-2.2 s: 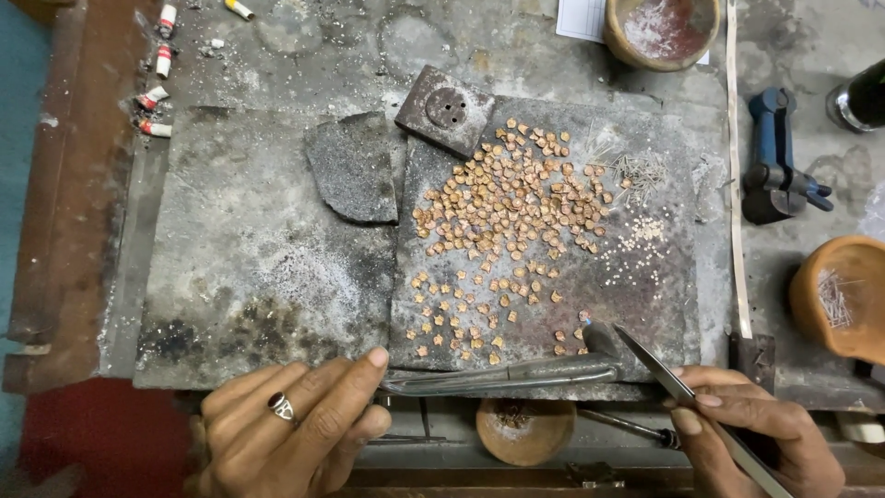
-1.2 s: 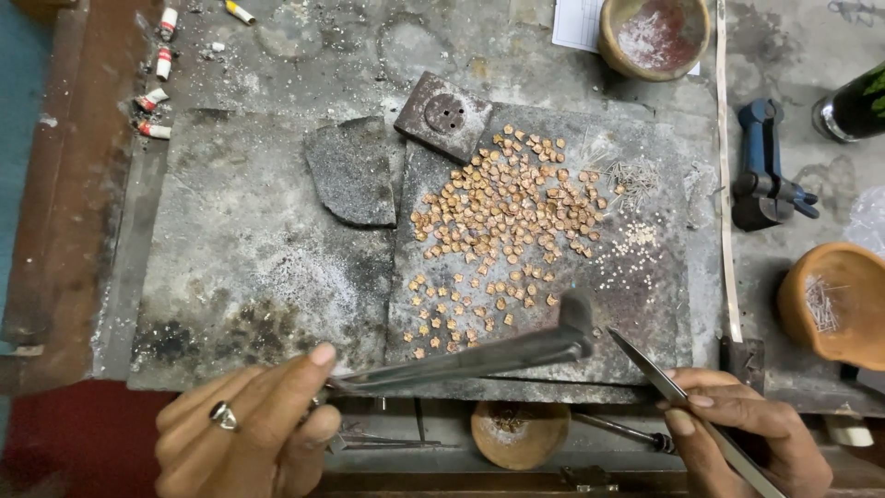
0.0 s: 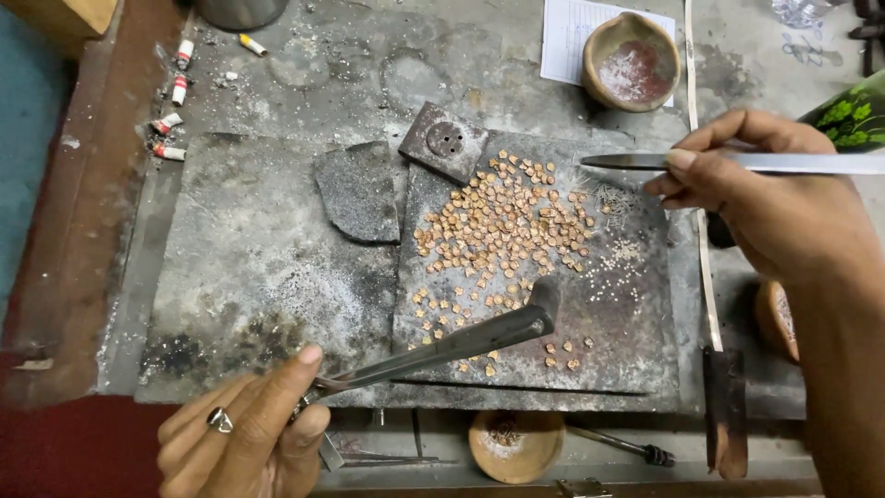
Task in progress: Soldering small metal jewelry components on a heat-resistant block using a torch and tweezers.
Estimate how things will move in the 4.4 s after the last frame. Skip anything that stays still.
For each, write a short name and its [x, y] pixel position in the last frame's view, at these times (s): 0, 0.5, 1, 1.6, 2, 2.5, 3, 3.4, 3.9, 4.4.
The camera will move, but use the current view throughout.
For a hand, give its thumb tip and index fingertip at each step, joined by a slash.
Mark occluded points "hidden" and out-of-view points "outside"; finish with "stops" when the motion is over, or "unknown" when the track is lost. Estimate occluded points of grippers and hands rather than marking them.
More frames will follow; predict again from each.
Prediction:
metal soldering torch: [440, 351] [437, 337] [462, 353] [522, 358] [520, 352] [522, 355] [523, 353] [476, 359] [494, 387] [507, 390]
steel tweezers: [740, 163] [651, 53] [797, 300] [745, 407] [734, 402] [726, 398] [726, 400] [734, 422] [725, 436] [723, 433]
left hand: [323, 414]/[309, 354] [326, 400]/[316, 348] [348, 410]/[341, 352] [417, 398]/[410, 350] [416, 397]/[413, 345] [415, 407]/[415, 349] [417, 402]/[413, 349] [357, 413]/[349, 354] [379, 429]/[375, 367] [393, 432]/[392, 370]
right hand: [673, 158]/[680, 156] [608, 85]/[615, 94] [750, 273]/[775, 289] [691, 355]/[711, 374] [684, 358]/[706, 375] [682, 358]/[705, 375] [681, 357]/[705, 376] [717, 402]/[737, 413] [697, 411]/[716, 421] [698, 409]/[716, 418]

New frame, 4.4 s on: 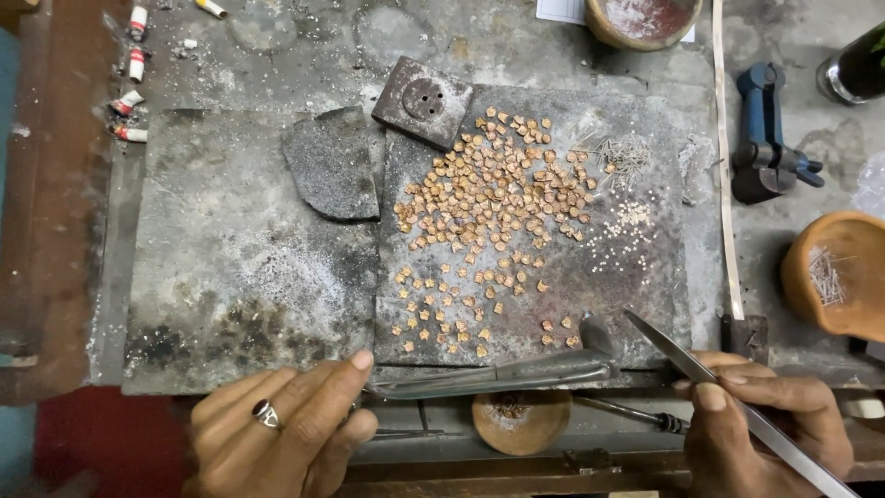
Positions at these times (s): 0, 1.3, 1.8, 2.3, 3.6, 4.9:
metal soldering torch: [491, 376] [503, 376] [502, 377] [446, 349] [500, 373] [501, 375]
left hand: [366, 425]/[364, 358] [383, 417]/[380, 357] [382, 418]/[379, 357] [308, 414]/[298, 349] [380, 414]/[382, 355] [382, 417]/[378, 358]
right hand: [712, 383]/[733, 393] [697, 376]/[719, 389] stops

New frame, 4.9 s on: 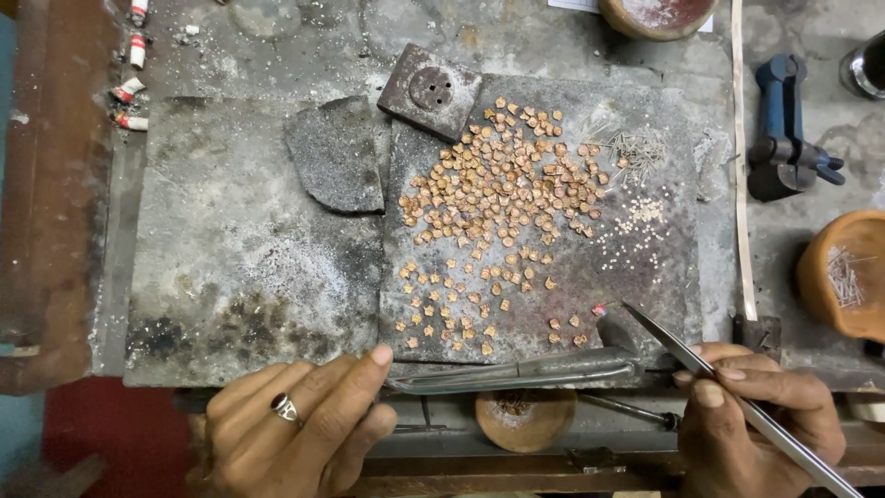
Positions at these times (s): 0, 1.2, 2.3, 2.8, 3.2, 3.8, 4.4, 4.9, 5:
metal soldering torch: [512, 373] [500, 364] [533, 334] [532, 336] [537, 357] stops
steel tweezers: [741, 403] [749, 395] [746, 379] [746, 379] [745, 393] stops
left hand: [389, 414]/[386, 353] [362, 412]/[361, 348] [409, 394]/[406, 329] [408, 396]/[404, 332] [409, 411]/[401, 341] [416, 403]/[412, 337] stops
right hand: [710, 378]/[733, 389] [726, 369]/[742, 379] [705, 338]/[729, 346] [701, 338]/[725, 346] [720, 370]/[743, 378] [723, 363]/[736, 368] stops

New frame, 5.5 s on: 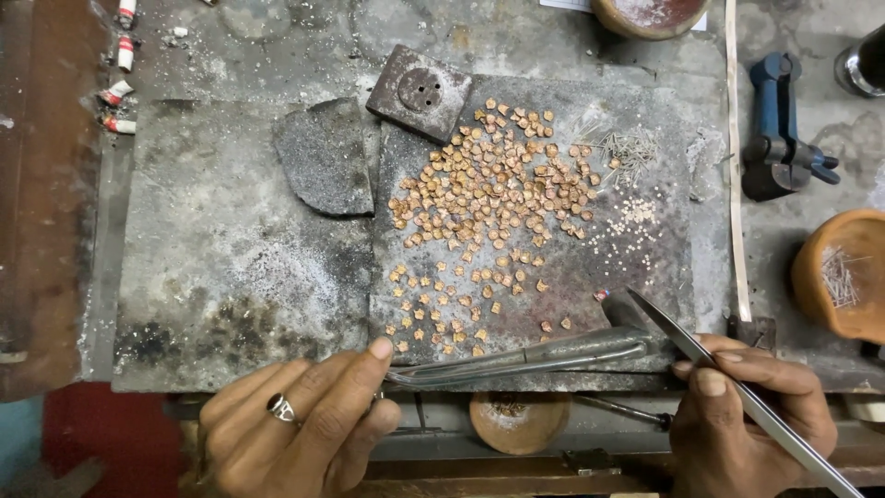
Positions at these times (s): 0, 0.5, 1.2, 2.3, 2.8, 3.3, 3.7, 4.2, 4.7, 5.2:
metal soldering torch: [519, 360] [494, 352] [468, 343] [408, 325] [418, 333] [447, 353] [473, 355] [509, 341] [528, 338] [530, 337]
steel tweezers: [741, 393] [762, 393] [764, 416] [762, 12] [791, 223] [782, 230] [784, 201] [785, 364] [776, 361] [776, 362]
thin silver wire pin: hidden hidden hidden hidden [622, 267] [612, 287] [614, 286] [630, 271] stops
left hand: [394, 415]/[384, 345] [361, 407]/[355, 341] [330, 403]/[323, 341] [276, 413]/[258, 344] [276, 417]/[268, 348] [306, 422]/[296, 353] [335, 417]/[331, 352] [380, 397]/[377, 335] [403, 395]/[400, 331] [406, 392]/[402, 331]
right hand: [711, 365]/[726, 367] [733, 368]/[740, 366] [732, 406]/[741, 393] [671, 45]/[714, 49] [757, 217]/[781, 230] [742, 222]/[764, 240] [708, 215]/[752, 227] [746, 334]/[771, 342] [743, 328]/[763, 336] [740, 325]/[761, 336]

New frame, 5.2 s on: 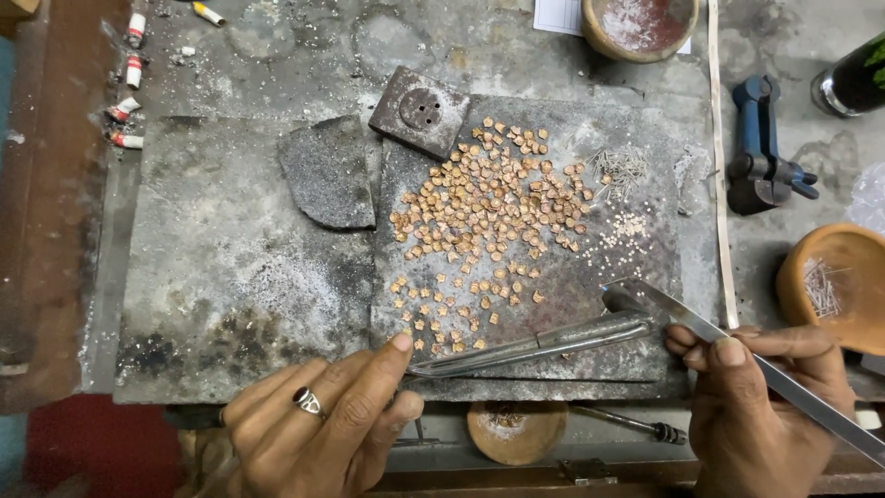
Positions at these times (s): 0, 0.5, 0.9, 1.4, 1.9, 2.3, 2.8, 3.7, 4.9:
metal soldering torch: [530, 347] [532, 350] [532, 353] [457, 376] [473, 406] [472, 402] [473, 403] [475, 397] [432, 368]
steel tweezers: [763, 371] [766, 374] [766, 374] [752, 417] [716, 424] [695, 420] [694, 420] [693, 419] [783, 386]
left hand: [411, 402]/[407, 342] [411, 409]/[407, 344] [411, 409]/[407, 348] [320, 434]/[321, 363] [350, 441]/[345, 377] [349, 437]/[344, 373] [350, 441]/[349, 373] [353, 433]/[350, 370] [299, 427]/[292, 361]
right hand: [729, 336]/[749, 346] [729, 338]/[748, 346] [733, 339]/[751, 352] [728, 390]/[745, 402] [701, 415]/[724, 425] [687, 418]/[716, 428] [688, 422]/[711, 427] [680, 415]/[706, 428] [748, 362]/[765, 369]

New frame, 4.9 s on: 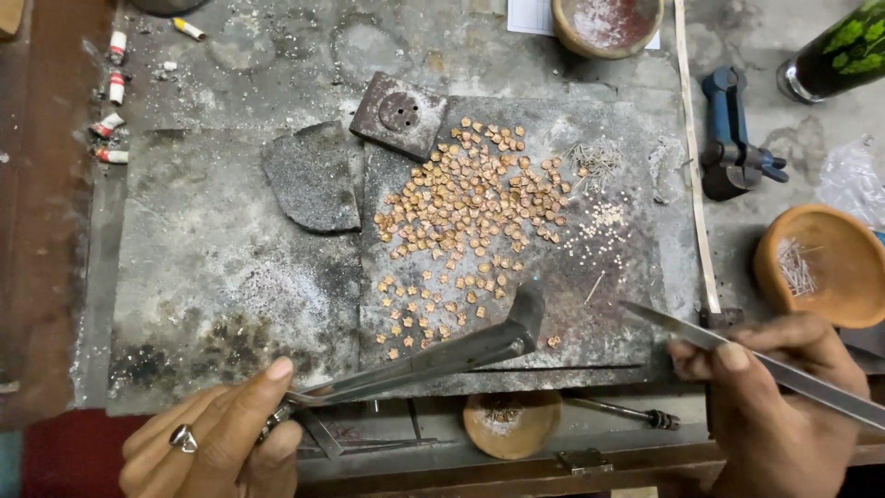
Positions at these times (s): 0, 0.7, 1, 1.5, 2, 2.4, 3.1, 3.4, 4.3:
metal soldering torch: [418, 365] [425, 372] [425, 370] [459, 367] [487, 333] [497, 328] [501, 330] [479, 334] [463, 411]
steel tweezers: [758, 362] [752, 277] [755, 166] [753, 229] [741, 303] [737, 300] [740, 305] [744, 310] [704, 407]
thin silver wire pin: [595, 288] [582, 285] [588, 289] [589, 287] [586, 252] [587, 250] [588, 252] hidden hidden
left hand: [289, 430]/[280, 366] [296, 432]/[292, 369] [305, 438]/[296, 370] [332, 426]/[334, 360] [368, 393]/[364, 338] [384, 389]/[378, 330] [386, 390]/[381, 335] [353, 401]/[350, 340] [339, 454]/[331, 389]
right hand: [724, 342]/[741, 347] [693, 275]/[704, 282] [645, 204]/[694, 227] [676, 245]/[710, 241] [709, 276]/[727, 294] [704, 274]/[725, 297] [703, 280]/[723, 298] [712, 286]/[727, 304] [682, 391]/[722, 408]

